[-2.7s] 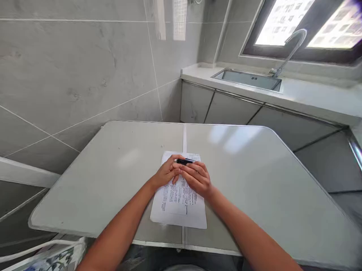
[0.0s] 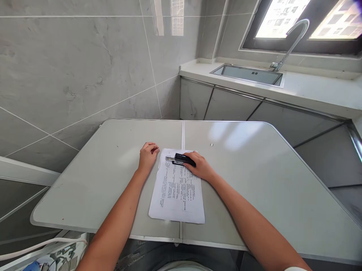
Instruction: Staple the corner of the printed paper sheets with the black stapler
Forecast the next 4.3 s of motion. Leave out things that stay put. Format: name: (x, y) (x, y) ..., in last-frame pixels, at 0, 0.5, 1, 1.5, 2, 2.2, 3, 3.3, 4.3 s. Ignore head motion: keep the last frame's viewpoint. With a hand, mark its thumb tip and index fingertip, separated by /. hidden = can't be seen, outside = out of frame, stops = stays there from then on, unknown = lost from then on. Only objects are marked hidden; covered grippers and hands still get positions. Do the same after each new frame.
black stapler: (184, 160) (184, 160) (184, 160) (184, 160) (187, 159) (187, 163) (207, 147) (210, 154) (209, 167)
printed paper sheets: (178, 187) (178, 187) (178, 187) (178, 187) (178, 187) (178, 187) (178, 187) (179, 180) (176, 179)
left hand: (158, 149)/(160, 149) (168, 153)/(166, 151) (173, 160)/(172, 156) (174, 162)/(172, 157) (168, 160)/(169, 160) (172, 164)/(172, 159) (179, 168)/(182, 157) (177, 165)/(179, 154) (177, 165)/(180, 157)
right hand: (185, 163)/(182, 156) (185, 164)/(182, 156) (185, 164)/(182, 158) (185, 164)/(182, 157) (188, 162)/(186, 156) (187, 166)/(185, 160) (204, 149)/(206, 143) (208, 157)/(207, 150) (209, 169)/(198, 165)

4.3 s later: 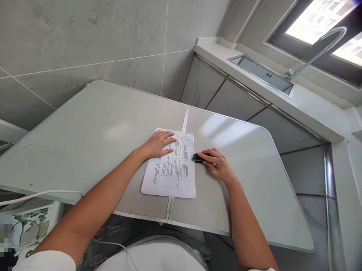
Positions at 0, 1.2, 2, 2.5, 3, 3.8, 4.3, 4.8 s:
black stapler: (204, 158) (189, 144) (206, 165) (205, 167) (194, 167) (194, 169) (195, 168) (173, 171)
printed paper sheets: (171, 163) (171, 164) (204, 181) (201, 180) (193, 183) (195, 186) (195, 186) (173, 187)
left hand: (173, 150)/(177, 142) (166, 130)/(169, 131) (154, 123)/(157, 128) (156, 124)/(158, 130) (160, 127)/(161, 132) (165, 131)/(164, 136) (166, 133)/(166, 138) (161, 126)/(162, 131)
right hand: (205, 160)/(197, 154) (193, 151)/(192, 138) (208, 171)/(209, 158) (196, 148)/(201, 137) (183, 151)/(186, 136) (162, 137)/(159, 125) (196, 177)/(195, 159) (174, 178)/(172, 167)

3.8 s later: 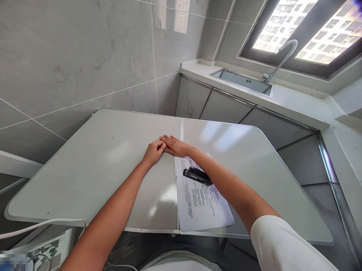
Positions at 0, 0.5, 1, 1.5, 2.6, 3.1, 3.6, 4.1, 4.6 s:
black stapler: (197, 176) (199, 175) (179, 181) (156, 166) (158, 167) (158, 167) (158, 167) (168, 167) (176, 166)
printed paper sheets: (201, 192) (201, 192) (181, 197) (158, 183) (160, 182) (159, 183) (159, 183) (169, 181) (177, 182)
left hand: (166, 145)/(166, 150) (166, 147)/(167, 151) (161, 141)/(163, 145) (155, 145)/(157, 146) (164, 147)/(167, 140) (162, 148)/(163, 149) (156, 141)/(157, 141) (158, 142)/(159, 142) (168, 154)/(170, 155)
right hand: (164, 151)/(159, 140) (201, 183)/(196, 166) (180, 187)/(177, 178) (157, 171)/(155, 163) (181, 155)/(180, 156) (178, 162)/(179, 161) (177, 164)/(173, 162) (187, 164)/(181, 164) (190, 164)/(191, 162)

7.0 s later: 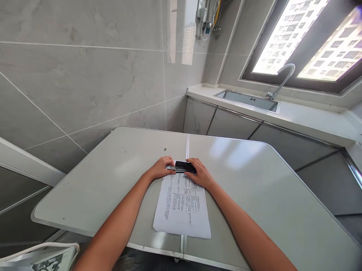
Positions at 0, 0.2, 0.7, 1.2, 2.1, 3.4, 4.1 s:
left hand: (177, 174)/(174, 169) (177, 173)/(173, 169) (178, 169)/(177, 168) (170, 155)/(173, 156) (160, 152)/(160, 145) (183, 178)/(185, 168) (161, 155)/(163, 150)
right hand: (186, 171)/(186, 162) (186, 170)/(184, 164) (186, 170)/(185, 166) (190, 171)/(182, 163) (190, 168)/(188, 160) (180, 176)/(176, 174) (217, 155)/(215, 154)

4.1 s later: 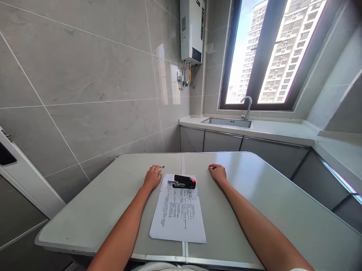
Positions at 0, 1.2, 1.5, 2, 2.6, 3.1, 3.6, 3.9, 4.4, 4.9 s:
black stapler: (184, 181) (184, 181) (184, 181) (181, 185) (181, 185) (181, 185) (184, 184) (181, 194) (197, 173) (210, 184)
printed paper sheets: (179, 209) (179, 209) (179, 209) (179, 209) (179, 209) (179, 209) (179, 209) (179, 209) (179, 209) (177, 201)
left hand: (160, 172)/(161, 168) (162, 173)/(163, 176) (166, 179)/(167, 178) (170, 183)/(171, 183) (171, 187)/(172, 187) (171, 188)/(172, 186) (169, 189)/(170, 190) (173, 198)/(172, 192) (176, 201)/(177, 191) (172, 192)/(173, 187)
right hand: (210, 167)/(208, 167) (204, 171)/(200, 170) (197, 172)/(193, 174) (182, 186)/(178, 181) (182, 186)/(178, 180) (182, 186)/(178, 180) (183, 186)/(182, 180) (179, 196)/(178, 189) (195, 174)/(195, 168) (212, 187)/(205, 180)

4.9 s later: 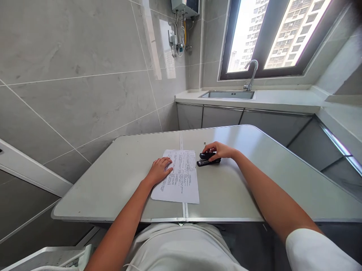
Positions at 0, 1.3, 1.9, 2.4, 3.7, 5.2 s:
black stapler: (209, 159) (203, 172) (204, 169) (204, 167) (198, 167) (198, 166)
printed paper sheets: (177, 176) (173, 173) (174, 172) (174, 172) (171, 171) (173, 173)
left hand: (171, 168)/(172, 164) (183, 186)/(188, 172) (189, 196)/(197, 185) (189, 189)/(191, 187) (176, 169)/(178, 170) (192, 195)/(194, 192)
right hand: (210, 161)/(204, 155) (203, 177)/(196, 171) (206, 173)/(197, 169) (204, 172)/(197, 167) (198, 171)/(193, 166) (196, 169)/(191, 165)

